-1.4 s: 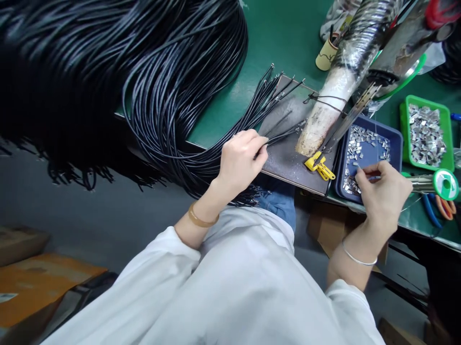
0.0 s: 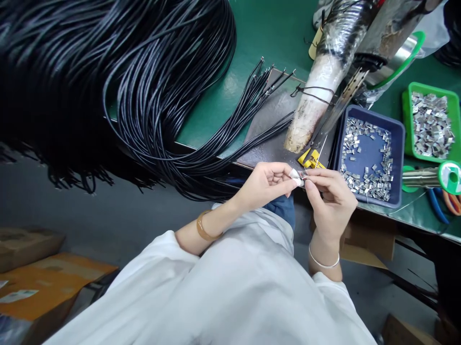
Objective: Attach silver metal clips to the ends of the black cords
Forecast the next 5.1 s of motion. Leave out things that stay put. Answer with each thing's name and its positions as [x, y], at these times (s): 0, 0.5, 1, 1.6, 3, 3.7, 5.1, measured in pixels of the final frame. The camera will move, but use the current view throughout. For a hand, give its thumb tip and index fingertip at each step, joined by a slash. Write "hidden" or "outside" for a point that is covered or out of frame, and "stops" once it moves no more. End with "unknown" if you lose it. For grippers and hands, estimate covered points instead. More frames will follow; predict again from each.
left hand: [308, 188]/[296, 185] [308, 195]/[300, 188] [303, 197]/[301, 194] [301, 174]/[301, 178] [297, 170]/[295, 176] [297, 171]/[298, 174] [298, 180]/[298, 184]
right hand: [307, 182]/[306, 179] [305, 182]/[305, 182] [302, 185]/[301, 183] [314, 182]/[316, 182] [305, 179]/[309, 181] [301, 182]/[306, 184] [304, 180]/[303, 176]

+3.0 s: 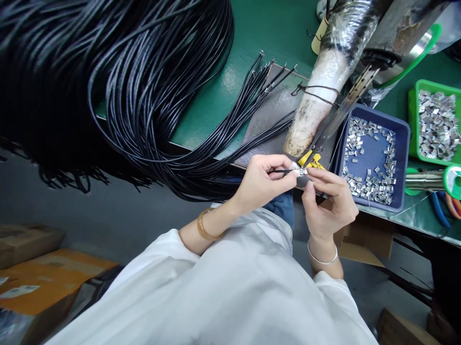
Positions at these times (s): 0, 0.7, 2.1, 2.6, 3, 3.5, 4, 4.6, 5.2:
black cord: [278, 172] [276, 173] [278, 182] [273, 180] [276, 175] [275, 176] [261, 169] hidden hidden
black cord: hidden hidden hidden hidden hidden hidden hidden [276, 201] [277, 176]
silver metal clip: [303, 172] [302, 172] [298, 180] [306, 177] [302, 169] [302, 172] hidden hidden hidden
silver metal clip: hidden hidden hidden hidden hidden hidden hidden [354, 160] [347, 184]
thin solder wire: [321, 175] [316, 177] [319, 184] [330, 180] [320, 175] [319, 175] [350, 161] [379, 149] [366, 180]
left hand: [297, 173]/[295, 179] [297, 174]/[298, 177] [297, 184]/[298, 188] [299, 181]/[300, 181] [300, 172]/[300, 175] [301, 177]/[300, 176] [277, 168]/[280, 161] [289, 215]/[295, 200] [302, 182]/[294, 180]
right hand: [305, 182]/[309, 185] [301, 185]/[306, 188] [304, 184]/[303, 180] [315, 183]/[320, 183] [303, 176]/[306, 178] [301, 181]/[304, 183] unknown

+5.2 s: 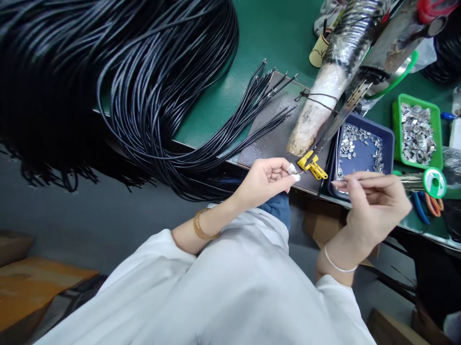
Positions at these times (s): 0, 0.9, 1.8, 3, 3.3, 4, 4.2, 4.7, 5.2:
black cord: [279, 174] [284, 189] [281, 174] [282, 170] [282, 169] [281, 177] [282, 180] [281, 171] [283, 169]
silver metal clip: [343, 183] [310, 189] [303, 175] [303, 169] [303, 168] [305, 176] [303, 180] [303, 171] [304, 169]
thin solder wire: [360, 179] [323, 179] [321, 178] [319, 174] [320, 173] [325, 176] [321, 177] [319, 174] [319, 172]
left hand: [304, 181]/[295, 179] [307, 193]/[304, 194] [301, 176]/[301, 179] [302, 174]/[302, 172] [302, 171]/[301, 173] [301, 180]/[299, 182] [300, 186]/[298, 187] [300, 175]/[300, 177] [301, 172]/[303, 173]
right hand: [345, 178]/[357, 186] [312, 186]/[309, 188] [309, 183]/[314, 184] [304, 181]/[308, 185] [305, 179]/[308, 181] [312, 180]/[314, 178] [307, 181]/[307, 182] [305, 179]/[308, 182] [305, 177]/[307, 176]

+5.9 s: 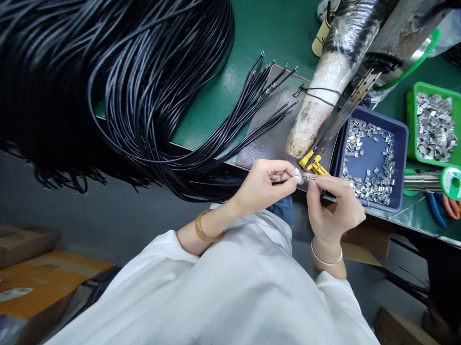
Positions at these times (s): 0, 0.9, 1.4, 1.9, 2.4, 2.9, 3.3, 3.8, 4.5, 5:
black cord: [279, 181] [278, 178] [278, 175] [279, 187] [280, 193] [276, 186] [276, 182] stops
silver metal clip: [307, 177] [306, 174] [306, 172] [310, 184] [296, 192] [301, 181] [307, 177] [303, 169] stops
thin solder wire: [324, 181] [323, 178] [322, 175] [335, 191] [319, 192] [319, 180] [347, 192] [321, 175] stops
left hand: [302, 182]/[299, 186] [299, 178]/[302, 181] [303, 176]/[302, 177] [295, 192]/[299, 178] [292, 197]/[302, 178] [298, 188]/[300, 189] [302, 180]/[303, 181] [302, 171]/[298, 176] [301, 174]/[297, 178] [300, 175]/[296, 178]
right hand: [309, 181]/[313, 184] [307, 181]/[309, 183] [305, 179]/[308, 179] [317, 191]/[318, 186] [297, 195]/[297, 196] [300, 188]/[302, 188] [346, 194]/[365, 185] [307, 180]/[311, 183] [303, 181]/[309, 185] [306, 178]/[308, 181]

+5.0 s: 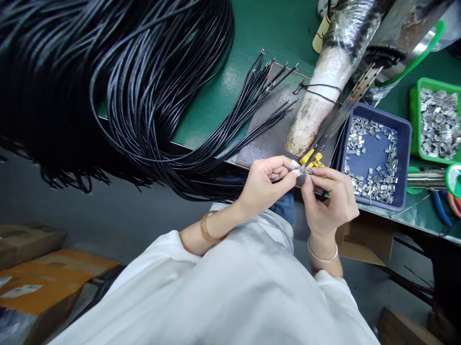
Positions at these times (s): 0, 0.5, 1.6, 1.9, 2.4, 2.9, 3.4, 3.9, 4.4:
silver metal clip: [305, 171] [306, 171] [306, 170] [306, 170] [307, 179] [309, 183] [301, 173] [299, 174] [303, 184]
thin solder wire: [322, 175] [322, 175] [321, 174] [321, 174] [336, 182] [360, 194] [322, 177] [320, 176] [324, 179]
left hand: [301, 173]/[297, 177] [302, 170]/[295, 176] [302, 173]/[298, 178] [302, 174]/[298, 179] [299, 184]/[297, 186] [297, 190]/[299, 189] [299, 174]/[297, 180] [304, 172]/[292, 181] [305, 182]/[294, 191]
right hand: [307, 177]/[309, 180] [306, 177]/[309, 182] [307, 176]/[309, 179] [307, 176]/[309, 180] [337, 184]/[341, 188] [347, 197]/[364, 197] [305, 181]/[309, 184] [305, 180]/[310, 184] [309, 183]/[314, 186]

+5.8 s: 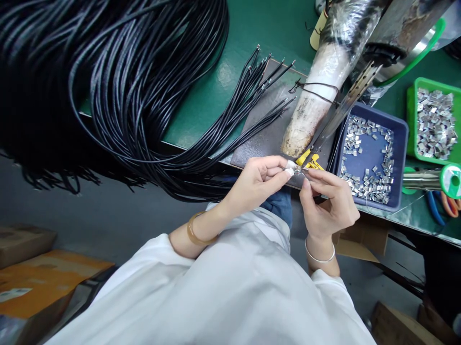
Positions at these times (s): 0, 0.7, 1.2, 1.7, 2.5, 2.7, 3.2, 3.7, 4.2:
black cord: [274, 174] [276, 170] [273, 184] [267, 184] [273, 171] [273, 170] [274, 172] [274, 202] hidden
silver metal clip: [298, 170] [300, 169] [303, 185] [297, 185] [299, 168] [298, 168] [298, 170] hidden hidden
thin solder wire: [318, 175] [318, 175] [331, 187] [356, 187] [319, 175] [318, 174] [319, 178] [378, 205] [374, 138]
left hand: [305, 175]/[293, 176] [300, 170]/[293, 171] [294, 188]/[294, 190] [287, 187]/[278, 198] [300, 170]/[292, 173] [302, 171]/[292, 173] [298, 173]/[290, 175] [288, 204]/[287, 198] [254, 135]/[256, 131]
right hand: [303, 181]/[308, 187] [304, 179]/[308, 184] [323, 188]/[328, 190] [346, 225]/[355, 213] [305, 181]/[310, 183] [305, 181]/[310, 185] [306, 185]/[311, 191] [392, 214]/[378, 219] [356, 151]/[360, 154]

